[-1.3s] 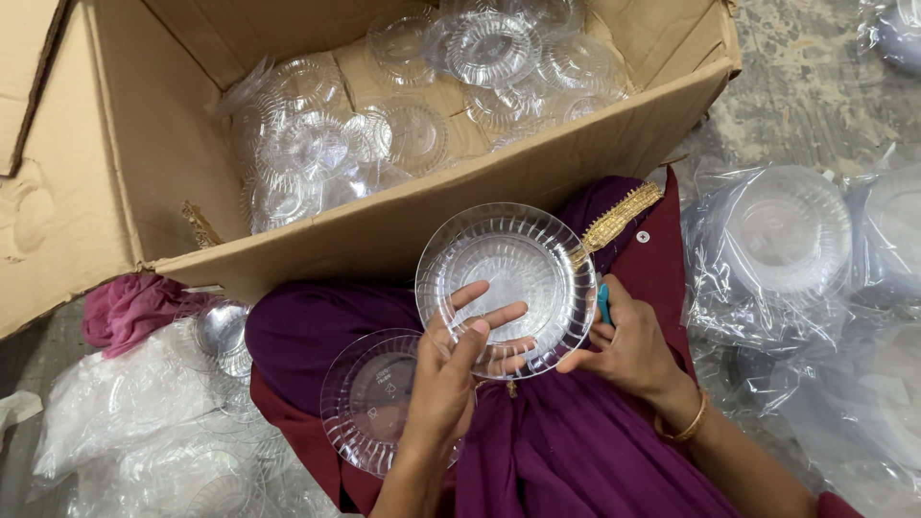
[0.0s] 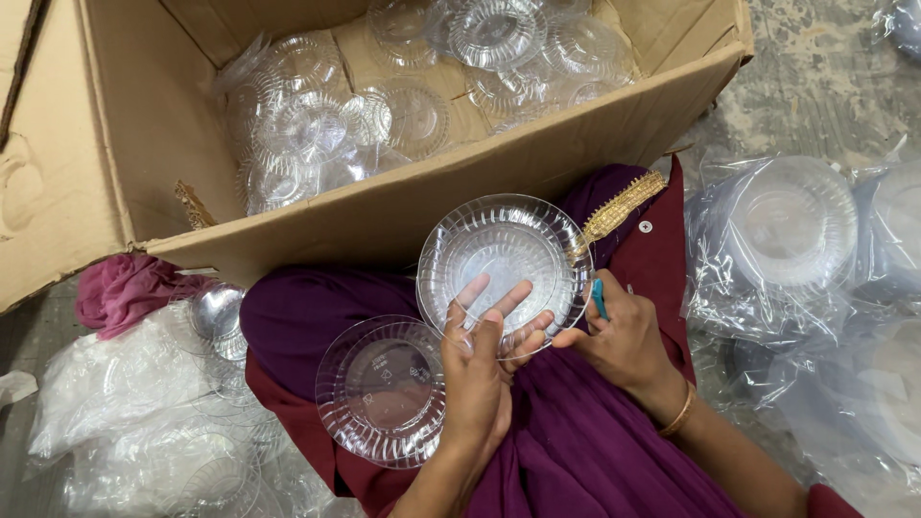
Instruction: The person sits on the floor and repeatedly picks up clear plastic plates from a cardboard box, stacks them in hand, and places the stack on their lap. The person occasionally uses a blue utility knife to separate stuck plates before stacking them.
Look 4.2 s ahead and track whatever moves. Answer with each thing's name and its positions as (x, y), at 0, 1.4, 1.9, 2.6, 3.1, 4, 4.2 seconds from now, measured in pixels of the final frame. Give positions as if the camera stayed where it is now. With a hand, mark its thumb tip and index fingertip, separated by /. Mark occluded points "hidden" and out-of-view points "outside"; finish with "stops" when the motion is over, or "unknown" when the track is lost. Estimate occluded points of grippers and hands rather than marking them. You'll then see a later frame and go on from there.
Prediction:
blue utility knife: (599, 299) (572, 320) (654, 261) (582, 310) (623, 287) stops
clear plastic plate: (504, 278) (490, 268) (482, 276) stops
clear plastic plate: (389, 391) (389, 391) (396, 390) (460, 327) (491, 295) (498, 250) (497, 262)
left hand: (493, 310)/(486, 278) (497, 306)/(474, 275) (383, 322)/(359, 295) (387, 299)/(390, 280) (406, 289)/(408, 252) (514, 309)/(478, 246) (509, 302)/(506, 255)
right hand: (556, 343)/(594, 311) (541, 333)/(569, 321) (615, 258)/(628, 250) (538, 301)/(522, 294) (586, 264)/(564, 252) (598, 250)/(589, 213) (588, 259)/(577, 227)

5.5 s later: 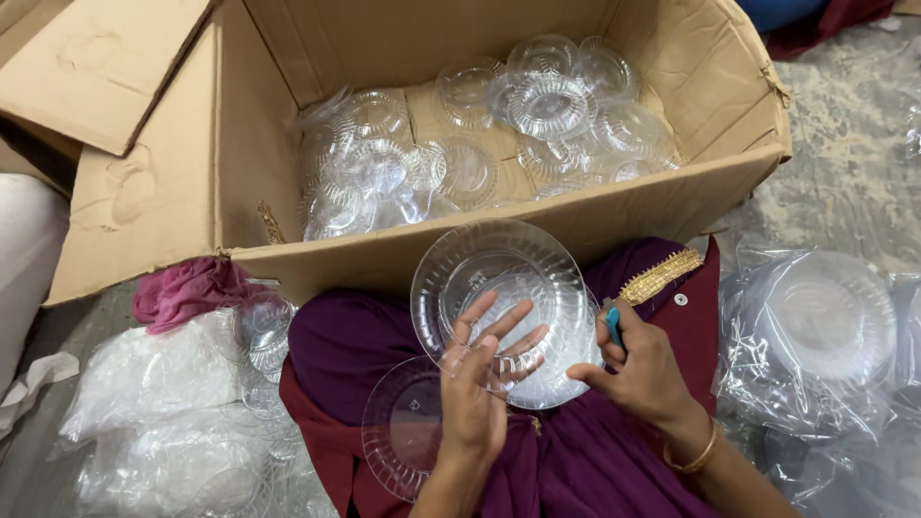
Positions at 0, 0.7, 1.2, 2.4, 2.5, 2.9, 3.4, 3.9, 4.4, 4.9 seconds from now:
blue utility knife: (613, 325) (598, 336) (595, 334) (623, 306) (625, 301) (555, 344) (616, 306) (656, 317) (681, 417) (645, 416)
clear plastic plate: (499, 302) (507, 308) (506, 312) (536, 322) (539, 322) (535, 326) hidden hidden hidden hidden
clear plastic plate: (429, 429) (429, 429) (429, 429) (446, 432) (436, 419) (447, 324) (520, 330) (511, 335) (553, 470) (578, 489)
left hand: (491, 336)/(492, 296) (497, 336)/(498, 301) (502, 339)/(496, 307) (415, 381)/(407, 356) (400, 351)/(396, 347) (368, 318)/(370, 312) (396, 294)/(410, 287) (463, 314)/(454, 275) (507, 391)/(543, 359) (547, 393)/(587, 379)
right hand: (566, 372)/(607, 341) (561, 370)/(584, 342) (549, 388)/(586, 337) (596, 315)/(613, 283) (594, 317)/(616, 281) (515, 335)/(501, 317) (583, 309)/(581, 280) (623, 309)/(623, 294) (685, 506)/(667, 431) outside/(648, 438)

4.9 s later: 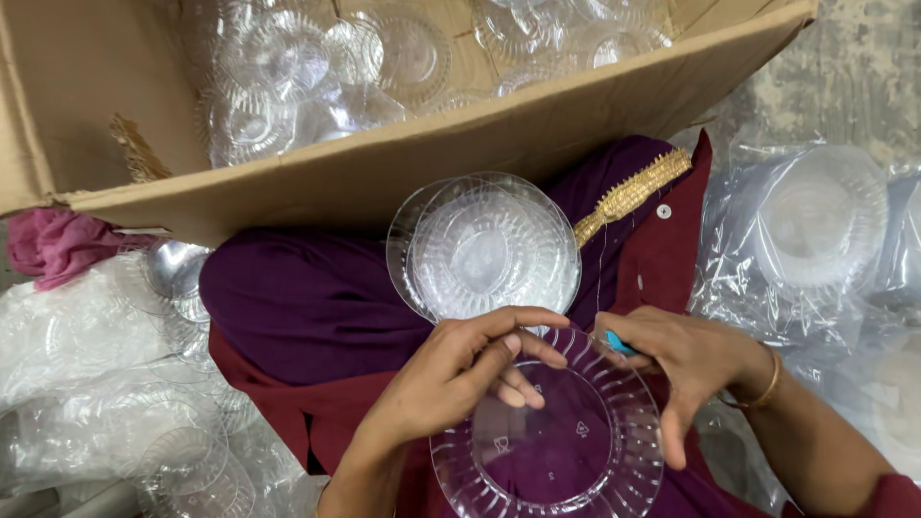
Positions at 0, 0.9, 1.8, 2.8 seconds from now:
blue utility knife: (617, 344) (632, 395) (619, 448) (649, 245)
clear plastic plate: (547, 430) (531, 467) (500, 472) (481, 258)
left hand: (513, 338)/(557, 318) (485, 378)/(532, 343) (441, 391)/(474, 345) (428, 234)/(433, 189)
right hand: (685, 461)/(619, 364) (663, 484)/(644, 408) (631, 511)/(607, 447) (631, 261)/(646, 225)

